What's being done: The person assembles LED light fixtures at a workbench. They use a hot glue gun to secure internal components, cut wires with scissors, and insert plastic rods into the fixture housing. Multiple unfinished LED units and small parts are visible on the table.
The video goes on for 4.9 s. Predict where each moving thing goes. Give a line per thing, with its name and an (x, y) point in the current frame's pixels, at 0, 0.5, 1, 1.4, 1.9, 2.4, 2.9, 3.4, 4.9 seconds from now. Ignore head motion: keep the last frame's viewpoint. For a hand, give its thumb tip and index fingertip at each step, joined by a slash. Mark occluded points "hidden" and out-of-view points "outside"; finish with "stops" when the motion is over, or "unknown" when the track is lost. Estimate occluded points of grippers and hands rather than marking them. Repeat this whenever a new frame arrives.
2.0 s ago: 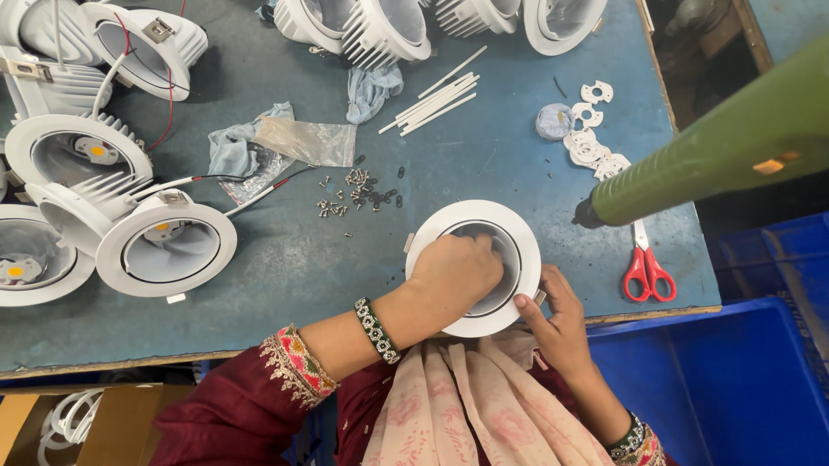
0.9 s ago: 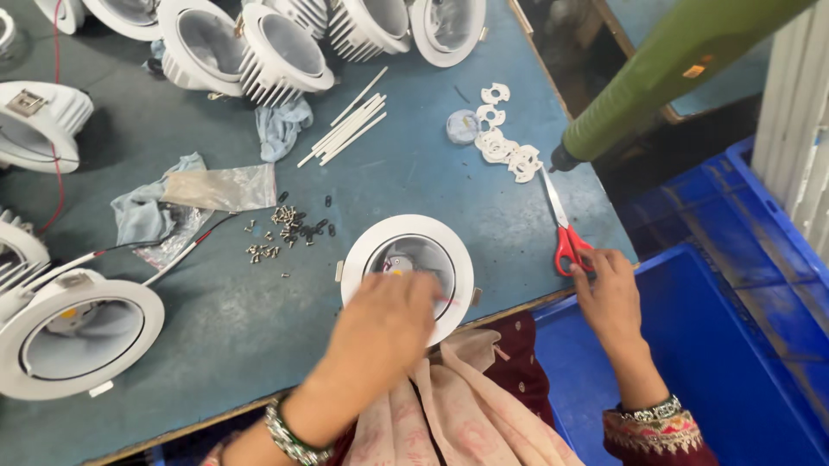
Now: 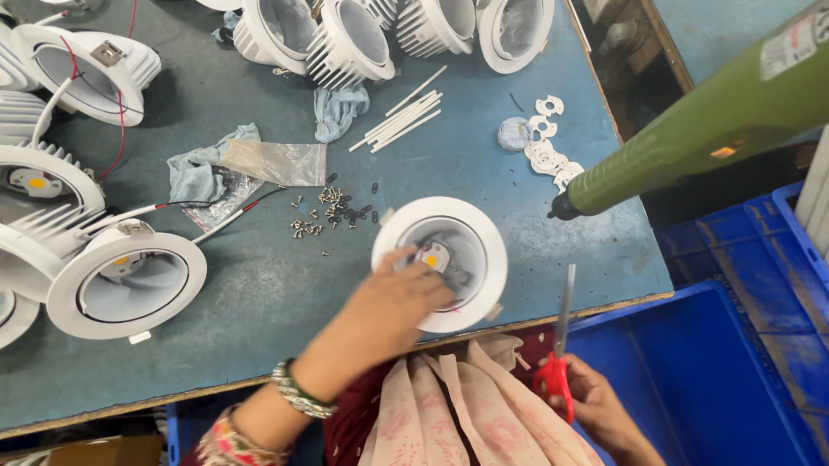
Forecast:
white round LED downlight housing: (439, 264) (439, 256) (456, 235) (455, 231) (443, 236) (436, 238) (441, 252) (446, 246) (436, 281)
red-handled scissors: (558, 356) (528, 364) (534, 348) (528, 341) (517, 345) (506, 347) (502, 351) (548, 374) (559, 247)
left hand: (416, 313)/(443, 298) (445, 319)/(462, 278) (457, 297)/(463, 261) (453, 293)/(459, 259) (467, 278)/(454, 264) (459, 285)/(450, 267) (460, 293)/(457, 274) (462, 297)/(462, 273) (442, 262)/(456, 183)
right hand: (553, 397)/(546, 369) (544, 410)/(502, 384) (571, 385)/(500, 369) (569, 367)/(491, 359) (553, 372)/(479, 366) (540, 378)/(473, 376) (554, 388)/(492, 386) (580, 412)/(526, 399) (504, 304)/(511, 281)

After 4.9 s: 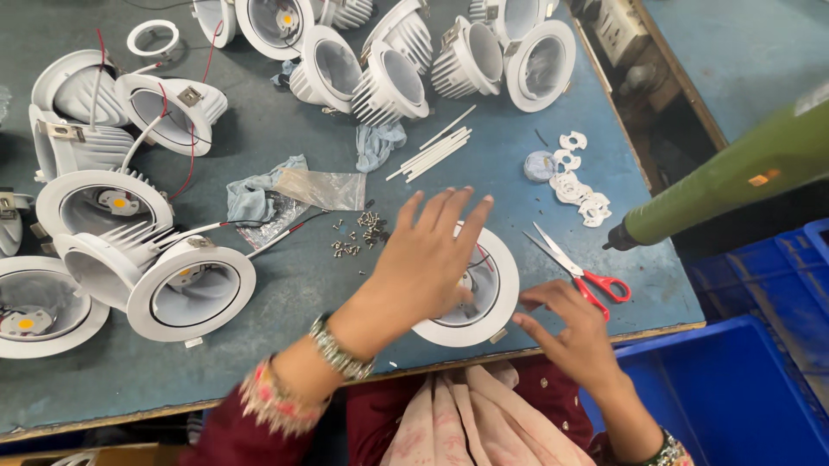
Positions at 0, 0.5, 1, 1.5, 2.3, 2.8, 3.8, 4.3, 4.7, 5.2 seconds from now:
white round LED downlight housing: (459, 283) (459, 283) (459, 283) (459, 283) (457, 279) (479, 299) (487, 315) (482, 316) stops
left hand: (462, 274)/(476, 203) (512, 294)/(501, 285) (535, 296)/(537, 282) (524, 284)/(520, 275) (457, 284)/(458, 280) (459, 298)/(458, 295) (461, 306)/(462, 301) (467, 303)/(466, 299) stops
right hand: (520, 319)/(526, 297) (532, 311)/(528, 286) (560, 282)/(559, 269) (539, 282)/(534, 267) (558, 282)/(547, 265) (539, 344)/(539, 322) (551, 358)/(559, 345) (547, 357)/(555, 345) (548, 360)/(556, 347) (540, 349)/(548, 330)

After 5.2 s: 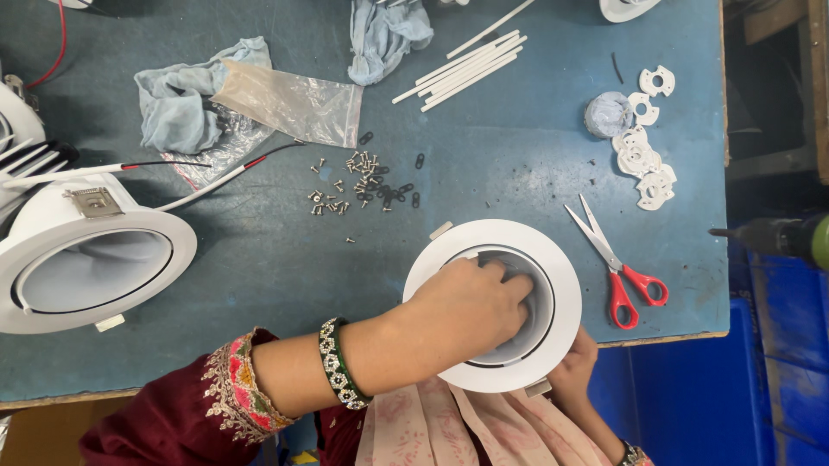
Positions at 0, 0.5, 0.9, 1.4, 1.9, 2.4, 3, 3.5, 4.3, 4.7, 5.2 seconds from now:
left hand: (495, 319)/(492, 314) (495, 321)/(495, 313) (493, 322)/(493, 312) (491, 329)/(487, 327) (499, 328)/(491, 323) (499, 328)/(488, 324) (498, 327)/(492, 318) (503, 330)/(499, 321) (488, 330)/(488, 315) stops

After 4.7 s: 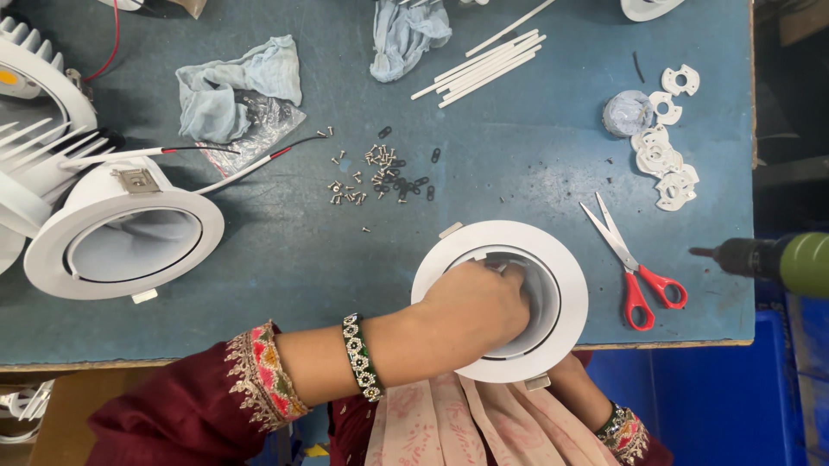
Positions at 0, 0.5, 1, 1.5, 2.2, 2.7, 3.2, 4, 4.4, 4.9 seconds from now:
white round LED downlight housing: (500, 302) (495, 305) (496, 294) (497, 298) (494, 298) (494, 300) (498, 298) (496, 291) (494, 294) (485, 290)

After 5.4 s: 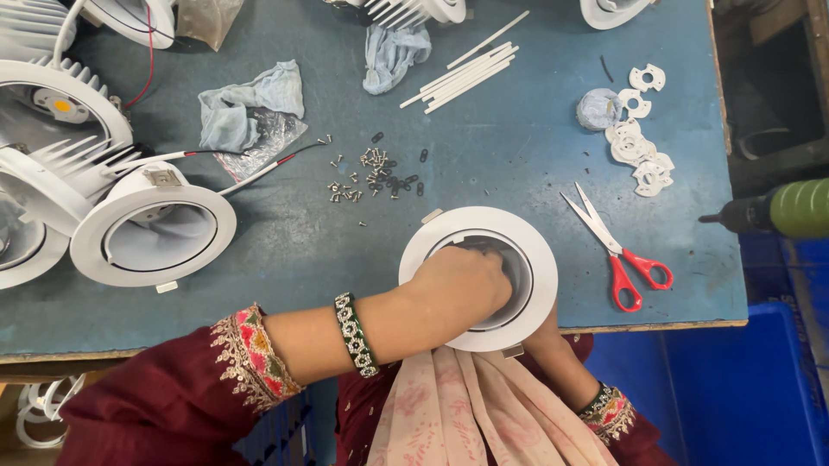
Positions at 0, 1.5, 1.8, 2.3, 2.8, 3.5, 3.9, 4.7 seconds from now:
white round LED downlight housing: (478, 278) (478, 267) (481, 265) (476, 266) (474, 260) (470, 266) stops
left hand: (473, 298)/(475, 289) (478, 282)/(479, 279) (481, 283)/(480, 277) (476, 283)/(474, 279) (470, 287)/(470, 283) (468, 293)/(470, 290) (469, 303)/(461, 293) (475, 290)/(494, 283)
right hand: (494, 305)/(512, 269) (495, 288)/(510, 255) (505, 277)/(509, 253) (491, 316)/(505, 285) (499, 317)/(495, 302) (493, 312)/(489, 298) (502, 338)/(504, 322) (528, 352)/(529, 335)

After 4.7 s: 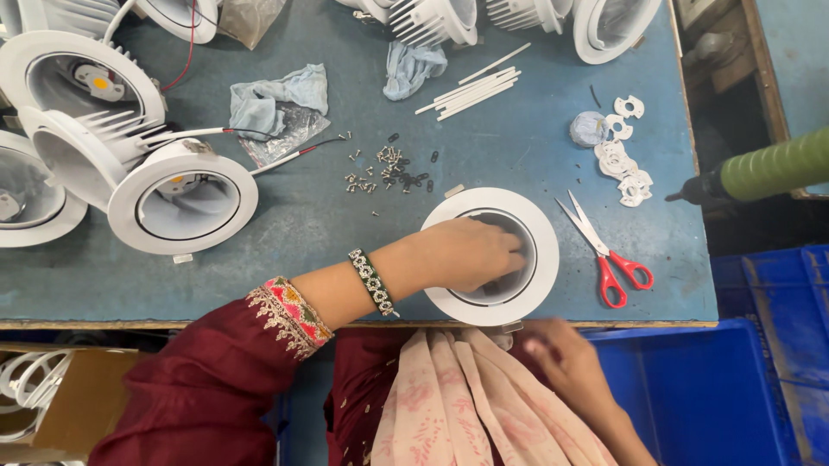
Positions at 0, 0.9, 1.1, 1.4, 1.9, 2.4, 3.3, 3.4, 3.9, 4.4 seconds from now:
left hand: (489, 275)/(506, 270) (480, 274)/(490, 274) (480, 275)/(490, 274) (479, 279)/(483, 275) (490, 251)/(504, 246) (476, 228)/(498, 229) (482, 262)/(483, 259) (477, 271)/(475, 268) (474, 271)/(470, 265) (479, 273)/(480, 267)
right hand: (531, 346)/(531, 331) (500, 318)/(507, 296) (501, 315)/(507, 297) (500, 308)/(504, 297) (514, 321)/(513, 305) (529, 374)/(530, 371) (494, 315)/(492, 306) (498, 313)/(492, 304) (487, 303)/(478, 296) (485, 317)/(476, 314)

